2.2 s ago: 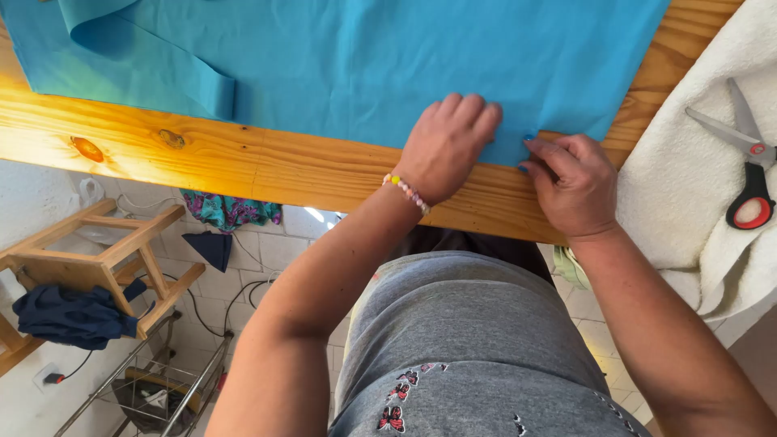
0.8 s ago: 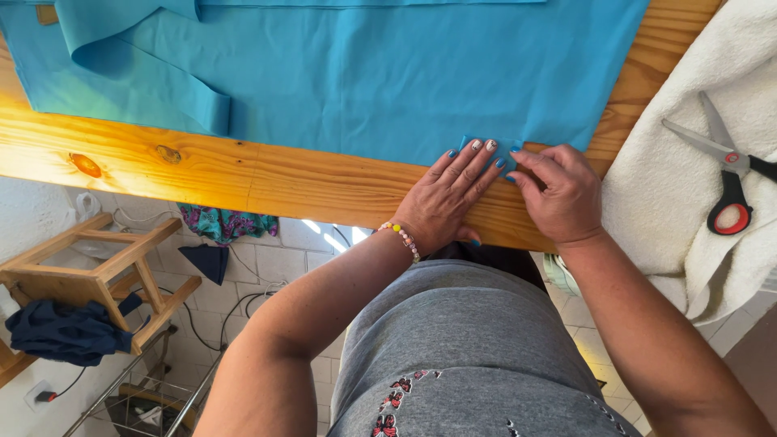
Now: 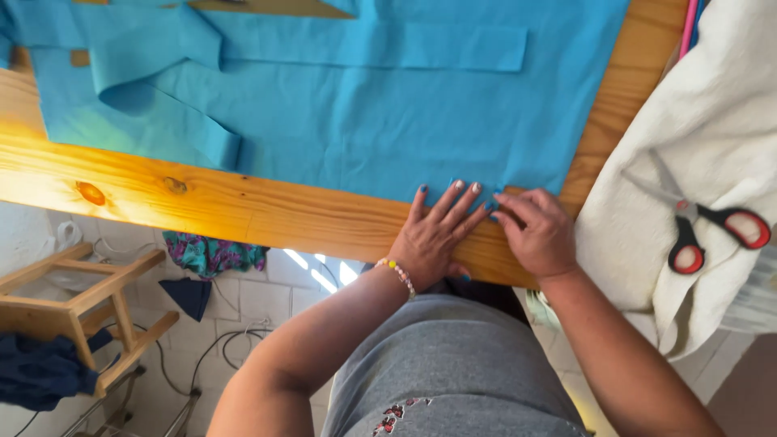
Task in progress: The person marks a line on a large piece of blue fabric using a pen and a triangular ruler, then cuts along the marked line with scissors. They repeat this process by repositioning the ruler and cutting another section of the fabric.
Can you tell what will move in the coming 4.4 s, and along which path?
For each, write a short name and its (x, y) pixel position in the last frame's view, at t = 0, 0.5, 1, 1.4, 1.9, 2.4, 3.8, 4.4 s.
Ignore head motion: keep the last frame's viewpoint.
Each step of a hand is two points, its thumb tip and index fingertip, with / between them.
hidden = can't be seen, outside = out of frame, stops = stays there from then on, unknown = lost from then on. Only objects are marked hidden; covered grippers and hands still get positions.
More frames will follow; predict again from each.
blue and silver pen: hidden outside outside outside (536, 199) (558, 202) (557, 199) (519, 186)
large blue fabric sheet: (352, 97) (377, 33) (379, 12) (364, 79) (346, 111) (362, 113) (362, 119) (365, 123)
right hand: (496, 213)/(496, 196) (495, 217)/(494, 198) (271, 24)/(271, 16) (244, 2)/outside (506, 194)/(512, 187) (532, 195)/(537, 191) (530, 191)/(534, 192) (491, 183)/(497, 182)

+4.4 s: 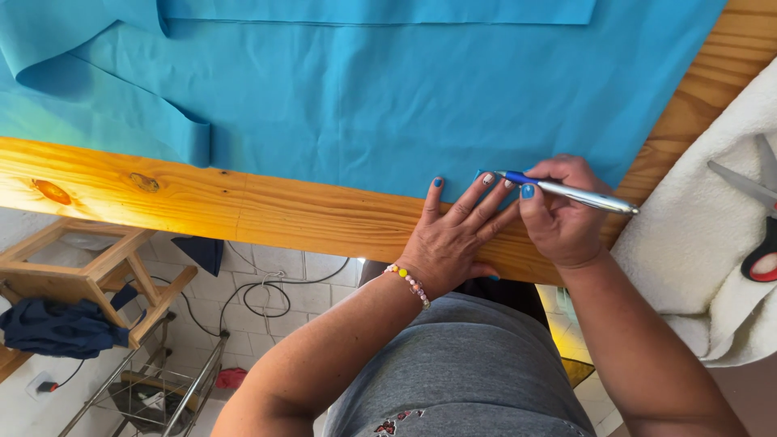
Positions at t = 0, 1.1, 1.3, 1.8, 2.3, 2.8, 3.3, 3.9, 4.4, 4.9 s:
blue and silver pen: (568, 192) (557, 188) (561, 187) (557, 187) (577, 189) (566, 186) (567, 187) (589, 192) (587, 190) (596, 193)
right hand: (529, 180)/(536, 176) (518, 179)/(525, 170) (523, 178)/(528, 170) (520, 178)/(525, 168) (537, 179)/(541, 172) (527, 180)/(532, 172) (529, 180)/(534, 173) (550, 183)/(555, 177) (547, 183)/(552, 174) (557, 183)/(562, 176)

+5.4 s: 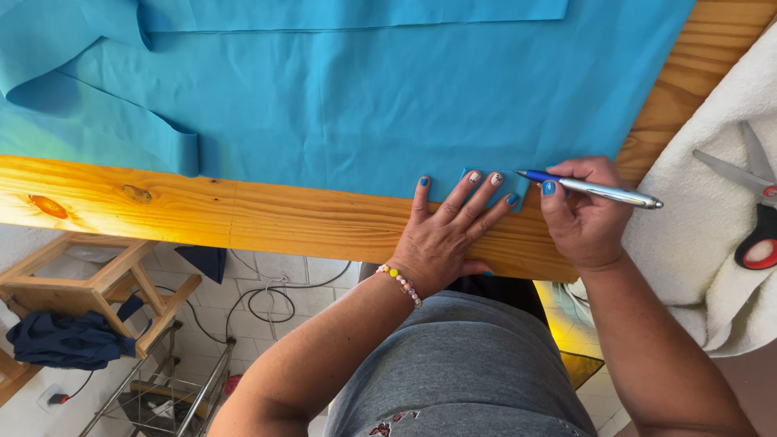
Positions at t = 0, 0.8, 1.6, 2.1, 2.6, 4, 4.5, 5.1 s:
blue and silver pen: (590, 188) (594, 186) (608, 190) (687, 142) (651, 85) stops
black and red scissors: (766, 193) (766, 193) (766, 193) (766, 193) (773, 193) (746, 235) (670, 196) (642, 192)
large blue fabric sheet: (350, 93) (348, 95) (350, 95) (347, 91) (351, 100) (406, 112) (411, 113) (413, 115)
left hand: (489, 275)/(513, 200) (489, 275)/(514, 200) (485, 274)/(513, 200) (482, 284)/(513, 213) (476, 204)/(447, 161) (541, 284)/(564, 218) (542, 289)/(567, 222) (545, 288)/(568, 223)
right hand: (551, 181)/(558, 171) (554, 178)/(559, 171) (566, 182)/(571, 175) (644, 160)/(675, 173) (772, 198)/outside outside/(750, 244) (730, 254)/(729, 238) (701, 247)/(716, 236)

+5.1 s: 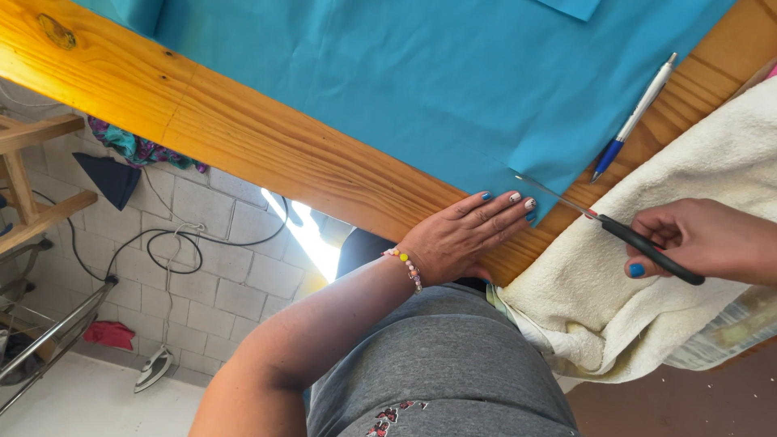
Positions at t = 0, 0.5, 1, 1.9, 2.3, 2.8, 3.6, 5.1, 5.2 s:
black and red scissors: (591, 215) (569, 204) (559, 198) (552, 195) (544, 189) (541, 186) (526, 176) (510, 165) (510, 165)
large blue fabric sheet: (419, 70) (421, 69) (423, 67) (423, 66) (426, 65) (428, 64) (433, 62) (437, 58) (437, 57)
right hand: (624, 272)/(637, 266) (589, 264)/(616, 249) (580, 253)/(605, 243) (574, 249)/(602, 240) (565, 243)/(582, 236) (565, 238)/(597, 232) (551, 229)/(584, 219) (532, 215)/(568, 210) (531, 214)/(568, 210)

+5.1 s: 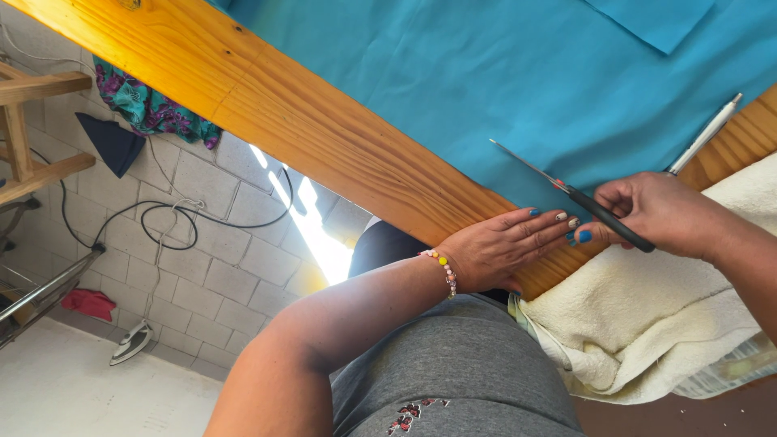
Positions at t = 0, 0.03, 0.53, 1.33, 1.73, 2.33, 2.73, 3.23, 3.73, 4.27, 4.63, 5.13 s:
black and red scissors: (561, 185) (561, 184) (561, 184) (717, 264) (700, 254) (696, 248) (688, 278) stops
large blue fabric sheet: (510, 70) (510, 70) (511, 69) (463, 51) (451, 37) (463, 13) (441, 6) outside outside stops
left hand: (517, 294)/(568, 236) (517, 294)/(568, 236) (518, 294)/(568, 235) (570, 243)/(571, 247) (588, 228)/(579, 241) (565, 285)/(570, 265) (514, 248)/(555, 152) (495, 248)/(544, 147) (425, 143)/(433, 61) outside outside outside
right hand: (575, 236)/(614, 236) (575, 235)/(614, 236) (574, 235)/(610, 235) (688, 314)/(717, 331) (684, 312)/(732, 319) (698, 317)/(746, 324) (504, 266)/(590, 207) (524, 259)/(617, 195) (557, 211)/(615, 171) outside outside outside

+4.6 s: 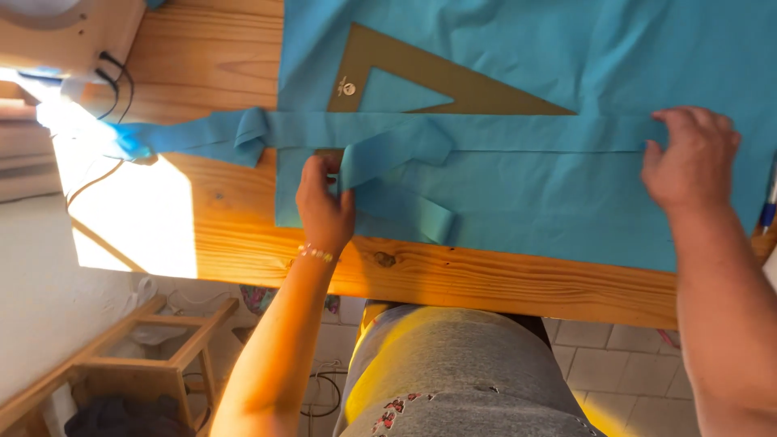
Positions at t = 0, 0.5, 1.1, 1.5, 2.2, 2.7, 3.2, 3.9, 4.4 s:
shorter blue fabric strip: (370, 158) (446, 224) (496, 284) (503, 311) (543, 282) (500, 247) (491, 244) (501, 245) (503, 244)
left hand: (343, 182)/(340, 171) (448, 242)/(461, 211) (481, 304)/(497, 251) (485, 309)/(486, 303) (358, 297)/(350, 299) (267, 229)/(265, 223) (266, 222)/(264, 217) (281, 222)/(278, 217) (280, 217)/(275, 219)
right hand: (649, 149)/(653, 116) (456, 252)/(435, 197) (619, 323)/(607, 314) (689, 297)/(686, 291) (729, 270)/(742, 270) (733, 266)/(741, 265) stops

